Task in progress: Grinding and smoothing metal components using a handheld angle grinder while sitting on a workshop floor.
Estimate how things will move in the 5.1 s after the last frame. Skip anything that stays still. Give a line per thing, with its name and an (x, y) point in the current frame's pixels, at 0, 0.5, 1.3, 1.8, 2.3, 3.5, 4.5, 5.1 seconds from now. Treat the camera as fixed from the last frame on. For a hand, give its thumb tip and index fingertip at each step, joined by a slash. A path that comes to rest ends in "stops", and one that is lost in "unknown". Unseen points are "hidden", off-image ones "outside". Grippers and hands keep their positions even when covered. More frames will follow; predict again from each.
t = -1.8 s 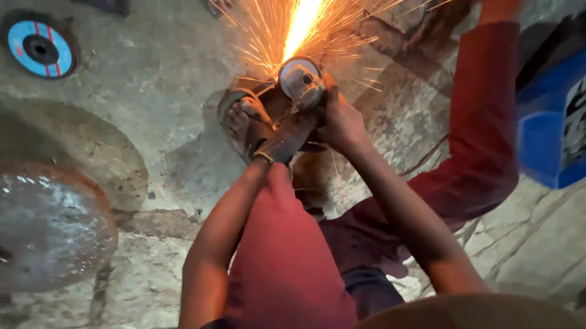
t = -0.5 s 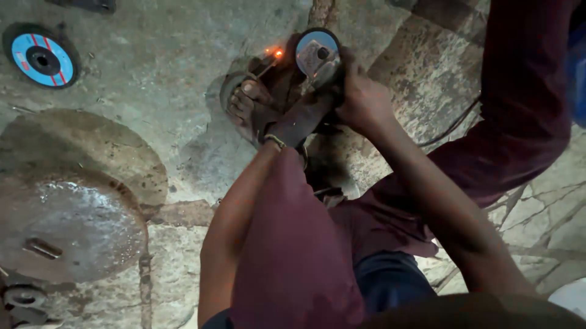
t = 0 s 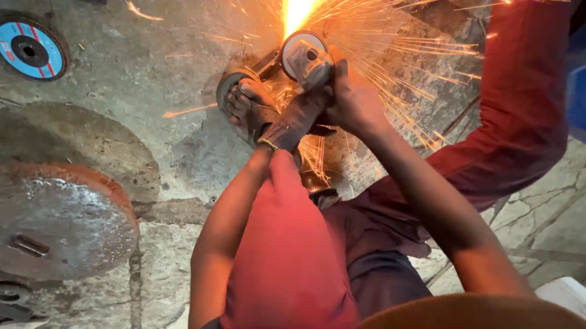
angle grinder with blue disc: (316, 75) (314, 76) (321, 80) (314, 80) (315, 82) (322, 79) (312, 68) (303, 68)
left hand: (324, 90)/(334, 95) (322, 90)/(337, 98) (330, 100)/(342, 109) (328, 98)/(340, 106) (326, 98)/(341, 107) (340, 97)/(344, 114) (325, 93)/(329, 97) (321, 81)/(332, 76)
right hand: (328, 95)/(337, 51) (326, 98)/(334, 46) (332, 108)/(340, 51) (331, 106)/(328, 49) (323, 106)/(328, 50) (325, 119)/(335, 53) (324, 93)/(326, 42) (314, 85)/(302, 36)

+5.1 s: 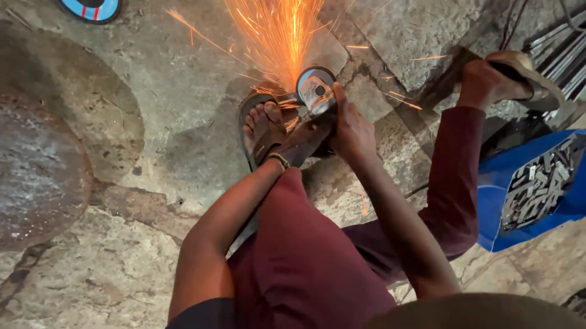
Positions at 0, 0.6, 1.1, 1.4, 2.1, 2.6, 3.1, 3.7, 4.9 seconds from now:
angle grinder with blue disc: (323, 108) (325, 109) (327, 107) (328, 108) (326, 106) (325, 111) (331, 108) (334, 114) (328, 113)
left hand: (331, 124)/(337, 124) (330, 123)/(331, 130) (335, 118)/(341, 126) (331, 124)/(329, 138) (330, 125)/(334, 131) (329, 131)/(326, 133) (336, 123)/(339, 125) (338, 130)/(326, 124) (336, 127)/(338, 146)
right hand: (330, 124)/(339, 84) (328, 127)/(341, 86) (325, 123)/(344, 84) (331, 128)/(349, 85) (329, 127)/(346, 85) (336, 133)/(353, 93) (338, 129)/(353, 98) (339, 131)/(359, 99) (327, 136)/(349, 92)

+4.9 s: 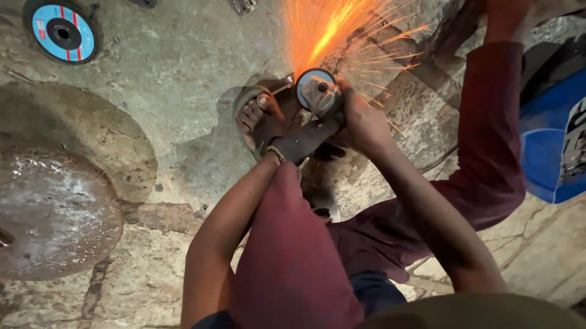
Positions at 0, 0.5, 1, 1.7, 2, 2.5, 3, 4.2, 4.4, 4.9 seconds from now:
angle grinder with blue disc: (327, 104) (324, 102) (323, 98) (320, 93) (316, 92) (315, 91) (314, 93) (325, 98) (326, 97) (331, 108)
left hand: (338, 118)/(346, 135) (332, 120)/(339, 128) (333, 115)/(336, 127) (331, 113)/(338, 119) (330, 110)/(338, 111) (327, 106)/(338, 113) (327, 107)/(337, 112) (331, 122)/(335, 124) (313, 130)/(329, 119) (333, 141)/(332, 149)
right hand: (329, 130)/(344, 79) (330, 128)/(340, 77) (328, 122)/(339, 72) (333, 118)/(338, 71) (327, 108)/(331, 67) (320, 112)/(322, 65) (322, 110)/(321, 66) (334, 119)/(346, 76) (334, 117)/(347, 74) (323, 130)/(349, 91)

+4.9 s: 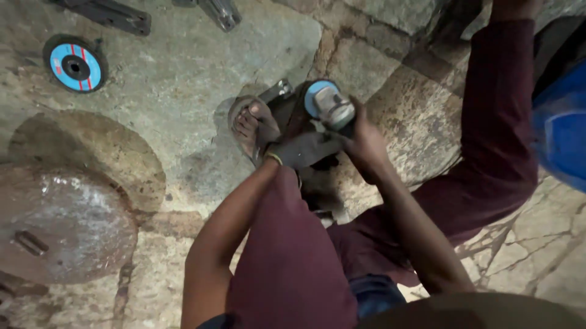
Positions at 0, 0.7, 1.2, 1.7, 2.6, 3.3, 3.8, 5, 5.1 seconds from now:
angle grinder with blue disc: (338, 113) (380, 88) (367, 79) (355, 86) (341, 87) (325, 94) (325, 89) (331, 83) (330, 84)
slotted metal channel bracket: (273, 94) (273, 94) (269, 72) (268, 55) (271, 60) (274, 73) (273, 67) (291, 47) (285, 53)
left hand: (341, 145)/(343, 153) (283, 139)/(276, 125) (244, 93)/(231, 76) (264, 93)/(247, 72) (271, 100)/(269, 96) (253, 96)/(264, 93) (255, 92)/(263, 87) (269, 88)/(272, 72) (266, 95)/(267, 79)
right hand: (330, 136)/(354, 95) (379, 91)/(402, 61) (359, 88)/(382, 64) (351, 95)/(371, 72) (336, 105)/(349, 69) (316, 110)/(329, 78) (317, 106)/(332, 69) (327, 87)/(335, 70) (326, 89)/(336, 72)

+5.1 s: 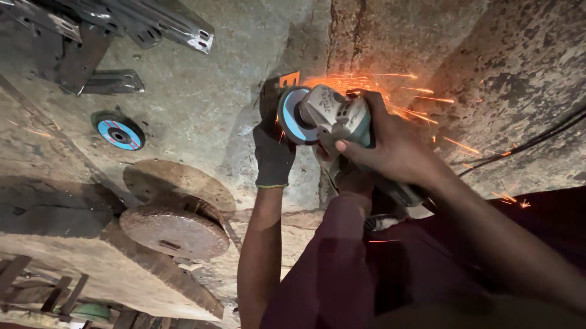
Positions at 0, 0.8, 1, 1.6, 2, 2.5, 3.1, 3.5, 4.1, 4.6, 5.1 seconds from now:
angle grinder with blue disc: (348, 126) (342, 127) (344, 126) (345, 132) (343, 133) (351, 117) (316, 100) (309, 102) (317, 94) (373, 121) (355, 117)
slotted metal channel bracket: (286, 93) (281, 93) (277, 97) (279, 95) (279, 96) (273, 93) (272, 105) (277, 103) (270, 109) (295, 105) (289, 102)
left hand: (290, 124)/(286, 102) (273, 117)/(281, 105) (285, 122)/(289, 111) (284, 123)/(291, 116) (291, 123)/(284, 108) (285, 118)/(289, 111) (286, 126)/(268, 95) (292, 117)/(287, 105) (284, 126)/(267, 87) (297, 121)/(284, 115) (297, 116)/(280, 112)
right hand: (339, 148)/(358, 94) (332, 151)/(347, 97) (334, 150)/(355, 92) (334, 157)/(352, 98) (334, 159)/(350, 99) (345, 155)/(372, 80) (319, 133)/(335, 58) (316, 133)/(320, 64) (322, 129)/(333, 54) (364, 144)/(385, 84) (345, 144)/(365, 84)

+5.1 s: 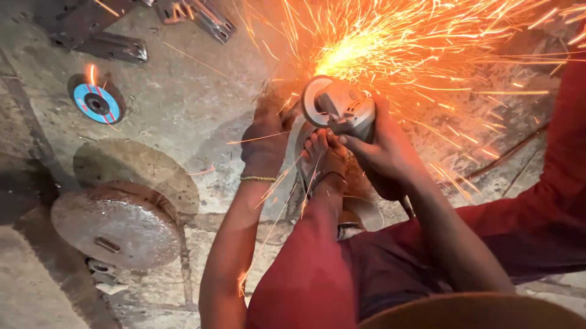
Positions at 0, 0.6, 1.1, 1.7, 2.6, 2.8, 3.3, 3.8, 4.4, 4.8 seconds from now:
angle grinder with blue disc: (353, 119) (357, 120) (341, 127) (355, 117) (348, 122) (345, 122) (347, 133) (349, 126) (341, 118) (342, 130)
slotted metal channel bracket: (287, 102) (281, 104) (285, 105) (291, 100) (278, 103) (276, 105) (273, 106) (277, 107) (272, 106) (268, 100)
left hand: (293, 116)/(277, 111) (284, 122)/(278, 114) (287, 122)/(279, 116) (291, 116)/(279, 111) (277, 119)/(264, 110) (277, 117)/(266, 115) (277, 115)/(266, 106) (278, 117)/(268, 119) (277, 115)/(265, 117) (276, 115)/(268, 110)
right hand: (343, 140)/(365, 93) (352, 128)/(361, 100) (333, 152)/(359, 100) (348, 133)/(365, 91) (339, 141)/(363, 97) (334, 135)/(353, 95) (342, 141)/(356, 106) (342, 131)/(351, 104) (334, 124)/(346, 93) (334, 147)/(355, 102)

